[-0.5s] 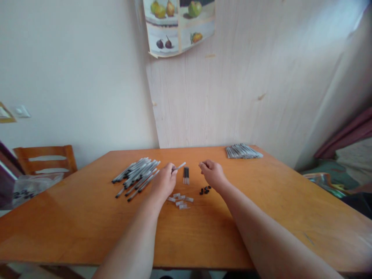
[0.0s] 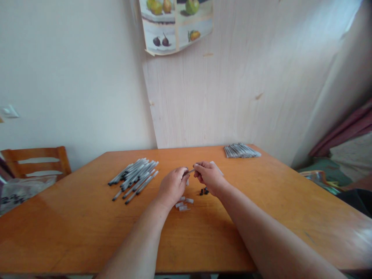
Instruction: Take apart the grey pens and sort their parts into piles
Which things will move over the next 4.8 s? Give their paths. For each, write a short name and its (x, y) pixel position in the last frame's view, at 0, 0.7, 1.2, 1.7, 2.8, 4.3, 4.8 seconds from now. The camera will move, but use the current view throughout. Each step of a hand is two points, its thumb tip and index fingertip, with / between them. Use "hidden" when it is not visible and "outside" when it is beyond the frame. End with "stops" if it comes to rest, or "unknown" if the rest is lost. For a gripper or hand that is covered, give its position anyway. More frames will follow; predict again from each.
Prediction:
grey pen barrel: (187, 173) (190, 173) (179, 172) (167, 166) (167, 171) (172, 164) (172, 166)
clear pen cap: (195, 169) (197, 169) hidden hidden (183, 195) stops
left hand: (189, 175)/(190, 174) (191, 175)/(193, 180) (184, 173)/(184, 178) (170, 164)/(172, 166) (170, 166)/(171, 166) (178, 166)/(176, 168) (179, 166)/(175, 169)
right hand: (194, 165)/(195, 170) (197, 164)/(199, 169) (211, 155)/(212, 157) (189, 177)/(190, 179) (187, 190)/(189, 196) (185, 178)/(186, 184) (182, 179)/(188, 181)

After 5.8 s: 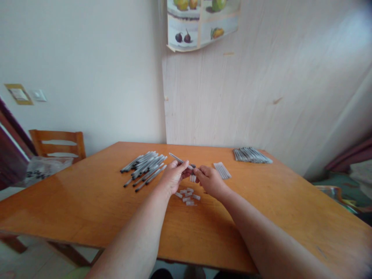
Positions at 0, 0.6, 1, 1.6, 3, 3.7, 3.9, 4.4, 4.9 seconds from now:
right hand: (195, 170)/(196, 178) (195, 172)/(196, 176) (195, 172)/(196, 177) (196, 172)/(196, 177) (211, 185)/(210, 185) (211, 183)/(212, 186) (211, 181)/(210, 185) (213, 183)/(208, 186) (201, 171)/(200, 174)

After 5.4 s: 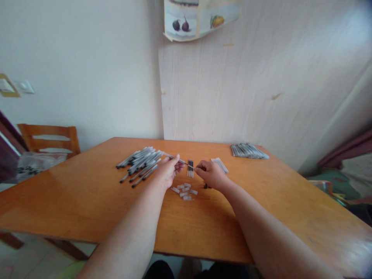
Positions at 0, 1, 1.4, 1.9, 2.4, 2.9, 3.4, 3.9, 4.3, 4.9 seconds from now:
grey pen barrel: (174, 159) (168, 160) (170, 160) (172, 159) (181, 159) (203, 153) (219, 162) (220, 164) (221, 166) hidden
black ink refill: (188, 165) (196, 168) (193, 170) stops
left hand: (180, 156)/(179, 159) (175, 156)/(173, 159) (178, 156)/(176, 160) (180, 157)/(178, 161) (190, 162)/(189, 165) (190, 161)/(187, 164) (184, 160)/(182, 163) (184, 160)/(182, 163) (180, 158)/(178, 161) (158, 160)/(157, 162)
right hand: (196, 169)/(198, 174) (199, 170)/(201, 173) (194, 172)/(198, 175) (193, 172)/(196, 175) (191, 167)/(193, 172) (209, 162)/(211, 166) (224, 169)/(226, 170) (223, 170)/(226, 170) (225, 165)/(227, 169) (220, 161)/(221, 167)

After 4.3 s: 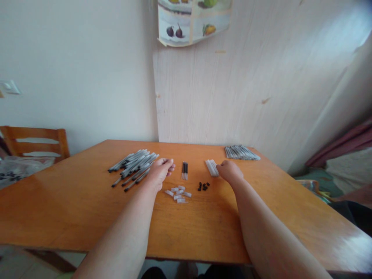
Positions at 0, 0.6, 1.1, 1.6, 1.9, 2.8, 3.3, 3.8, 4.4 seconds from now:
grey pen barrel: (139, 178) hidden hidden (158, 170) (178, 164) (192, 167) stops
clear pen cap: hidden hidden hidden (164, 164) (186, 158) (199, 162) (201, 161) (200, 163) (198, 161)
left hand: (174, 160)/(172, 164) (152, 163)/(151, 165) (150, 171)/(150, 172) (158, 170)/(157, 171) (176, 166)/(176, 166) (191, 169)/(192, 172) (193, 169)/(192, 177) (193, 170)/(192, 176) (192, 169)/(190, 172)
right hand: (219, 167)/(220, 170) (214, 163)/(215, 168) (212, 162)/(213, 168) (210, 161)/(210, 167) (202, 159)/(201, 166) unknown

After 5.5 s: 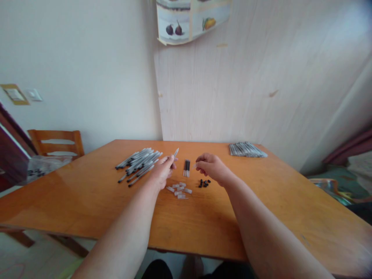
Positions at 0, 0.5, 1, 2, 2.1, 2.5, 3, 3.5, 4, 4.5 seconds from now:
right hand: (197, 166)/(196, 166) (194, 184)/(192, 184) (192, 187)/(191, 189) (182, 172)/(184, 179) (183, 171)/(185, 176) (185, 168)/(188, 174) stops

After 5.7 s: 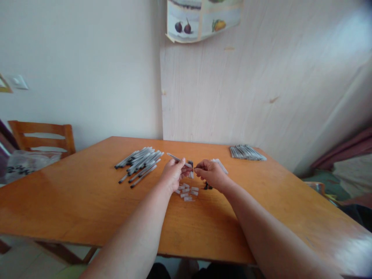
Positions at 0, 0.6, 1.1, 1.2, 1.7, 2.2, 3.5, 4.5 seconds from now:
grey pen barrel: (179, 160) (178, 161) (178, 160) (178, 160) (179, 160) (180, 160) (166, 159) (169, 160)
black pen tip: (196, 169) (210, 178) (210, 180) (209, 180) (209, 181) hidden hidden hidden
left hand: (187, 158)/(184, 162) (184, 159)/(183, 162) (185, 159)/(183, 162) (185, 159)/(183, 162) (187, 159)/(186, 162) (187, 158)/(186, 161) (170, 153)/(169, 157) (174, 156)/(173, 159)
right hand: (196, 170)/(197, 171) (211, 180)/(211, 180) (211, 181)/(211, 181) (211, 180)/(212, 181) (199, 168)/(199, 172) (196, 169)/(197, 173) (201, 171)/(203, 173) (199, 172)/(199, 174)

